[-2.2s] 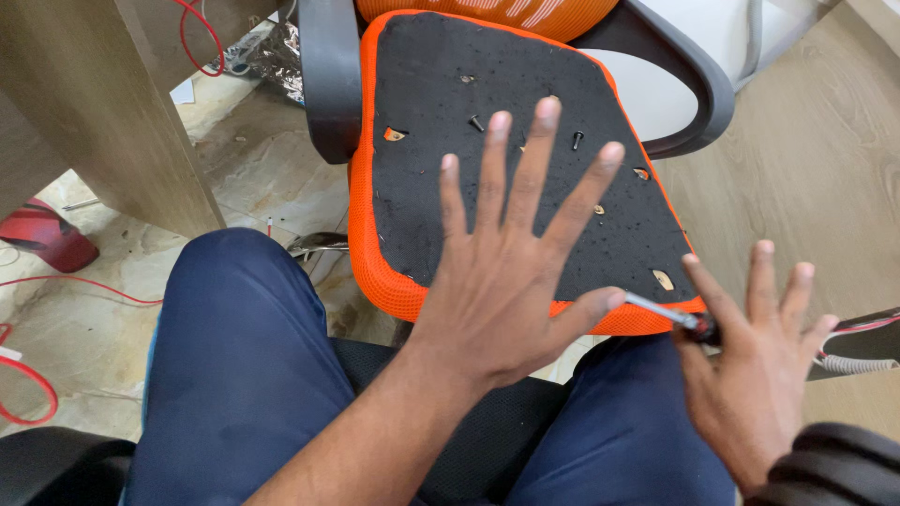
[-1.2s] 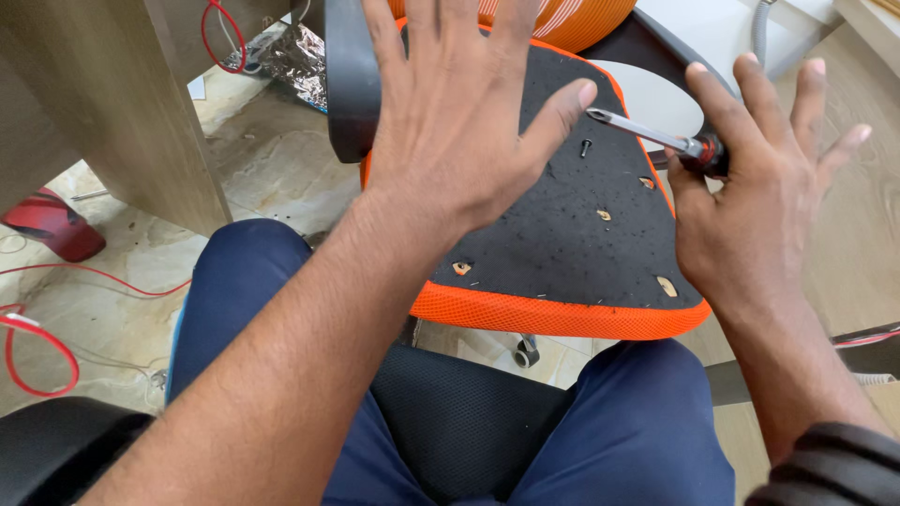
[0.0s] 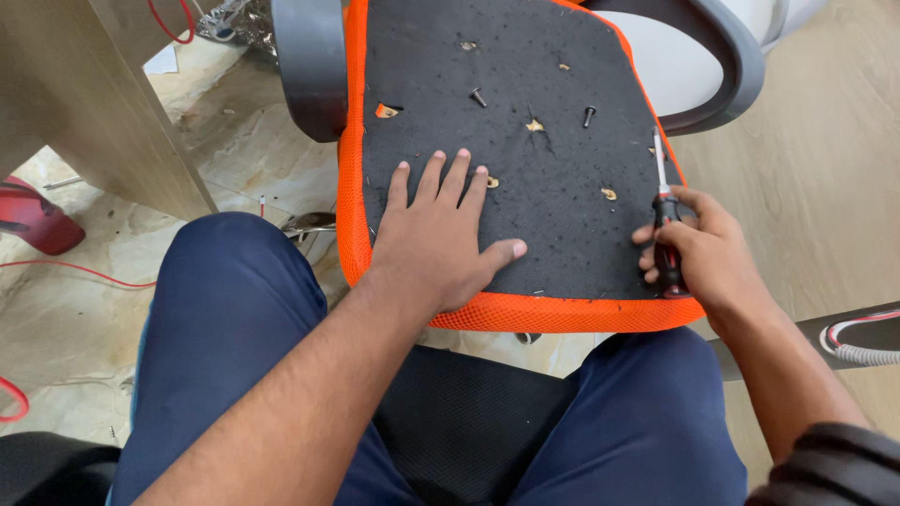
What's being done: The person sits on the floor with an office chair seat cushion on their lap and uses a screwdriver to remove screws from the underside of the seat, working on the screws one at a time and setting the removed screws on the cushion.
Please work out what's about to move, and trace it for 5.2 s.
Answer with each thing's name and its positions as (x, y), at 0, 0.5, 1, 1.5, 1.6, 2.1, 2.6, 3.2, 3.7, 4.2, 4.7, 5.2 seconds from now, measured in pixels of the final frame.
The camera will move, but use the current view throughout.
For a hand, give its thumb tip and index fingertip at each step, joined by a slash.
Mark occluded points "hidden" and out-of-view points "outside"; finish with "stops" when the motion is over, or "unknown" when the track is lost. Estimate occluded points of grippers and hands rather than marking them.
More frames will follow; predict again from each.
red and black screwdriver: (665, 214) (627, 155) (621, 166) (682, 196) (686, 190) (681, 178) (679, 179) (678, 189) (651, 201) (676, 230) (685, 187) (625, 164)
orange and black seat cushion: (512, 157) (514, 161) (514, 160) (524, 169) (523, 167) (523, 162) (517, 163) (508, 165) (472, 175) (482, 178) (499, 163) (495, 158)
dark metal screw: (588, 117) (588, 117) (588, 117) (663, 145) (668, 145) hidden hidden hidden hidden hidden hidden hidden
orange office chair with armrests: (703, 49) (703, 49) (703, 49) (703, 49) (703, 49) (703, 49) outside outside outside outside outside (741, 99)
left hand: (519, 245)/(478, 160) (503, 181)/(464, 109) (498, 188)/(461, 109) (442, 134)/(365, 57) (445, 135)/(369, 69) (410, 147)/(399, 114) (347, 79)/outside (304, 71)/outside (270, 62)/outside (291, 85)/(186, 35) (298, 88)/(182, 39) (486, 168)/(430, 84)
right hand: (664, 230)/(664, 190) (620, 183)/(624, 147) (614, 195)/(614, 166) (681, 225)/(701, 208) (679, 212)/(696, 196) (676, 200)/(689, 179) (662, 194)/(692, 181) (663, 205)/(689, 199) (649, 223)/(664, 208) (669, 243)/(646, 245) (675, 208)/(668, 206) (623, 190)/(641, 170)

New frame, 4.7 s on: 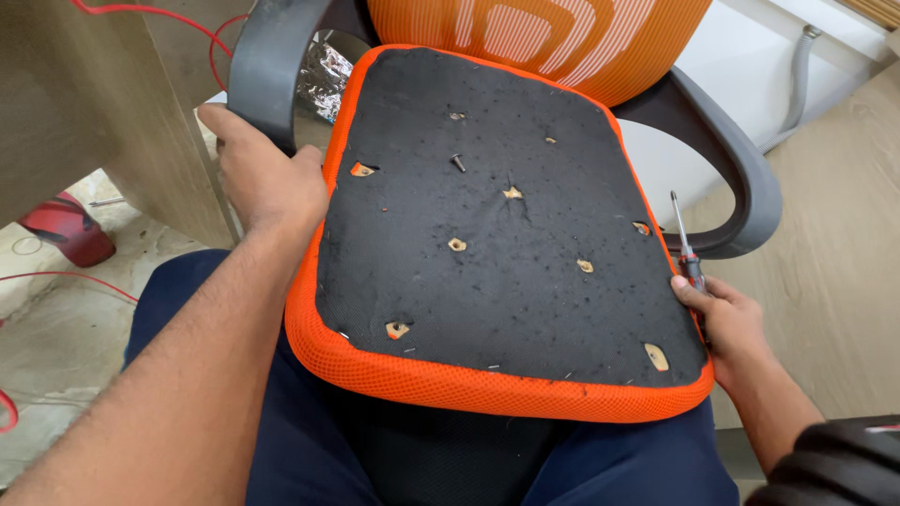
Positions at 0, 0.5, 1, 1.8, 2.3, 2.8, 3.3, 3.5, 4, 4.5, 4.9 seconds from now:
red and black screwdriver: (689, 260) (625, 234) (519, 224) (560, 254) (571, 246) (572, 241) (568, 244) (570, 244) (568, 248) (573, 253) (589, 263)
orange and black seat cushion: (499, 225) (493, 222) (486, 216) (493, 225) (488, 222) (488, 214) (477, 215) (476, 213) (481, 217) (483, 221) (498, 233)
dark metal screw: (458, 163) (458, 163) (458, 163) (458, 163) (458, 163) (458, 163) (458, 163) (434, 163) (371, 163) hidden hidden
orange office chair with armrests: (532, 37) (704, 198) stops
left hand: (309, 153)/(210, 110) (478, 234)/(428, 155) (497, 250)/(472, 190) (464, 260)/(408, 188) (485, 285)/(445, 206) (498, 244)/(451, 172) (476, 196)/(450, 140) (464, 180)/(458, 168) (359, 149)/(365, 132) (348, 155)/(356, 160) (352, 184)/(352, 190)
right hand: (678, 281)/(672, 277) (622, 260)/(641, 241) (534, 257)/(536, 216) (578, 283)/(583, 253) (586, 275)/(598, 250) (587, 270)/(597, 243) (581, 274)/(592, 247) (580, 273)/(592, 248) (582, 279)/(593, 253) (585, 286)/(595, 258) (601, 295)/(612, 267)

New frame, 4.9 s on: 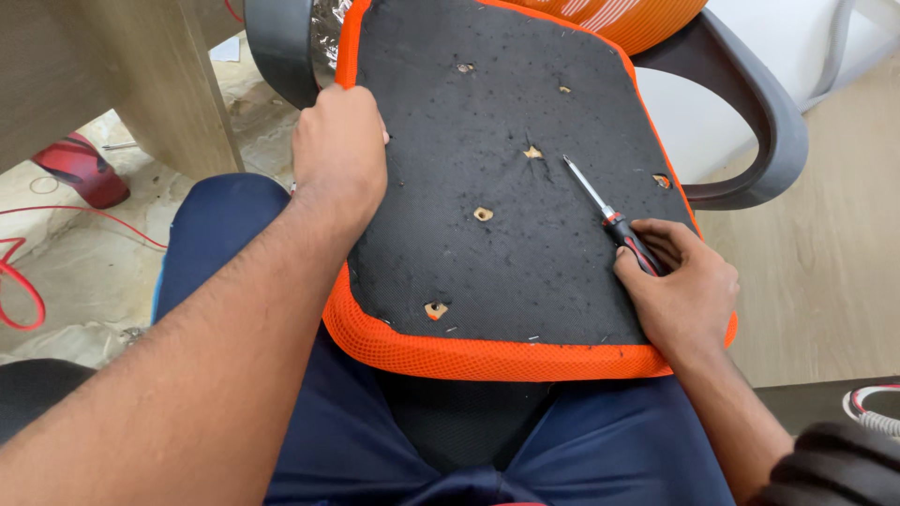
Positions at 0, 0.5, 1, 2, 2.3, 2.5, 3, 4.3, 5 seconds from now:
red and black screwdriver: (615, 221) (610, 206) (547, 158) (482, 64) (485, 32) (457, 24) (450, 38) (756, 200) (739, 180)
left hand: (370, 129)/(369, 136) (382, 139)/(387, 124) (382, 142)/(387, 126) (381, 136)/(378, 128) (381, 137)/(378, 124) (381, 135)/(378, 126) (388, 139)/(381, 127) (508, 183)/(504, 179) (481, 211)/(476, 206)
right hand: (625, 255)/(638, 226) (623, 236)/(630, 205) (587, 192)/(571, 157) (429, 118)/(435, 97) (433, 83)/(440, 70) (411, 85)/(418, 67) (410, 97)/(420, 80) (680, 217)/(696, 210) (658, 207)/(678, 190)

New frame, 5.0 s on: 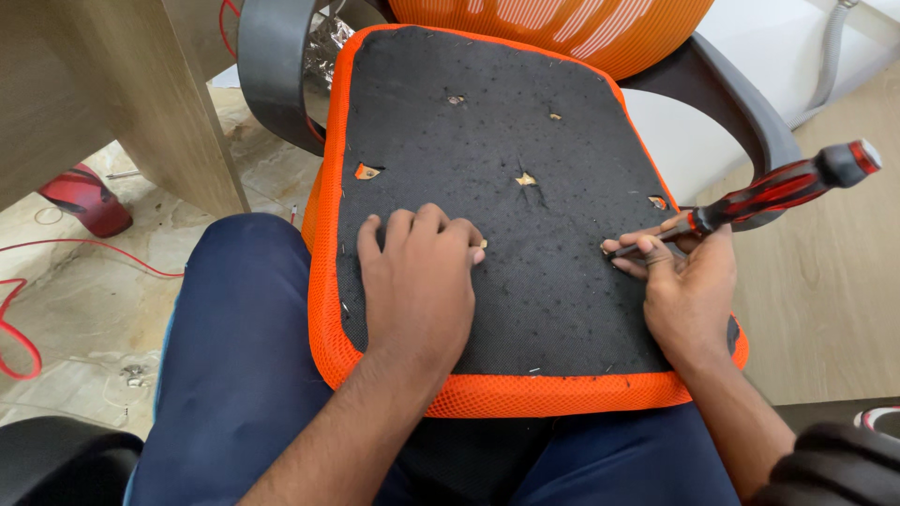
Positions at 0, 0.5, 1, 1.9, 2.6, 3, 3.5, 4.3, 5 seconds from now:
red and black screwdriver: (728, 211) (735, 202) (718, 201) (773, 248) (770, 247) (756, 243) (725, 203) (715, 198) (700, 179)
orange and black seat cushion: (512, 216) (518, 218) (512, 219) (504, 222) (502, 220) (493, 222) (499, 224) stops
left hand: (477, 247)/(472, 242) (390, 177)/(386, 179) (435, 193)/(437, 194) (543, 270)/(532, 270) (610, 259)/(610, 259) (598, 261)/(606, 255) (596, 262)/(602, 182) (591, 263)/(594, 213) (594, 263)/(596, 218)
right hand: (651, 237)/(670, 220) (657, 227)/(679, 212) (640, 227)/(662, 214) (712, 261)/(717, 262) (699, 244)/(697, 249) (682, 244)/(691, 244) (650, 227)/(668, 216) (641, 227)/(636, 230) (624, 224)/(633, 223)

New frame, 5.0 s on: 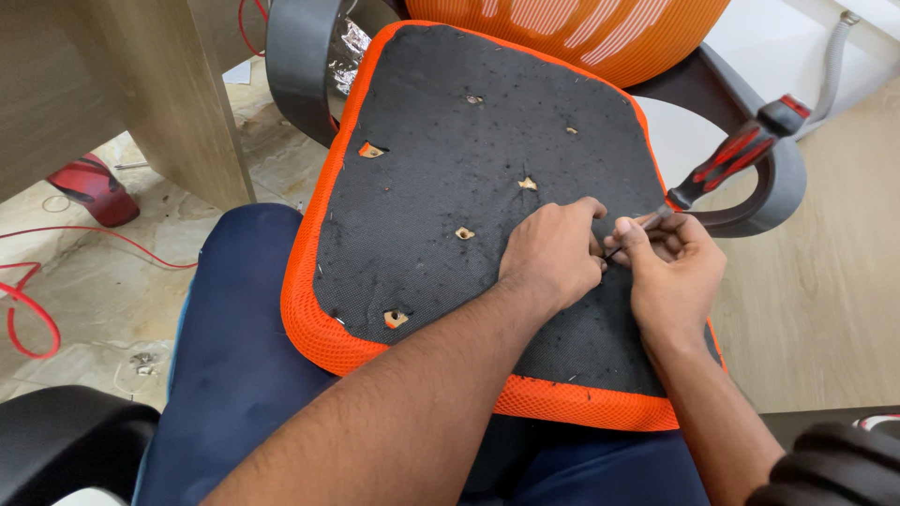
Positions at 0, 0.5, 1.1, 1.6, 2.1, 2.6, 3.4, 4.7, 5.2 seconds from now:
red and black screwdriver: (703, 179) (717, 201) (676, 182) (720, 190) (720, 201) (706, 185) stops
left hand: (594, 259)/(598, 215) (599, 266)/(599, 217) (600, 279)/(603, 237) (603, 270)/(594, 260) (600, 268)/(593, 254) (599, 269)/(589, 256) (593, 263)/(588, 256) (524, 248)/(500, 175) (524, 247)/(499, 179)
right hand: (625, 221)/(634, 221) (636, 231)/(654, 210) (642, 235)/(641, 226) (650, 224)/(650, 222) (640, 227)/(643, 225) (640, 229)/(636, 215) (633, 227)/(638, 218) (633, 231)/(637, 218) (626, 235)/(637, 225)

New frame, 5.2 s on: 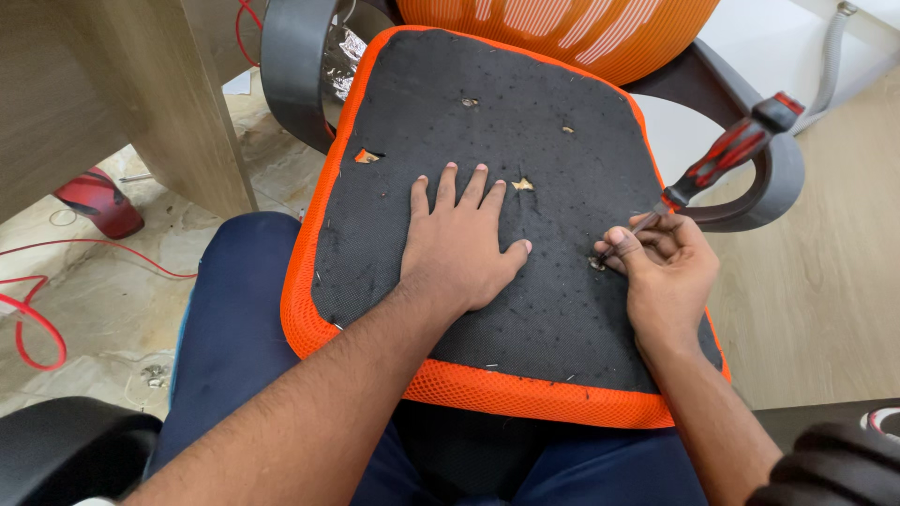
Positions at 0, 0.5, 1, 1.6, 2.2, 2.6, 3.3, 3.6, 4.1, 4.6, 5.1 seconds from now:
red and black screwdriver: (697, 177) (694, 176) (711, 201) (703, 187) (689, 175) (684, 191) (710, 191) (710, 194) (705, 192) (707, 190) (697, 185)
right hand: (620, 233)/(632, 223) (620, 235)/(639, 203) (633, 232)/(622, 213) (619, 232)/(617, 224) (613, 237)/(620, 220) (615, 238)/(622, 225) (629, 236)/(637, 223) (630, 237)/(636, 227) (618, 235)/(632, 229) (632, 227)/(636, 220) (618, 231)/(625, 225)

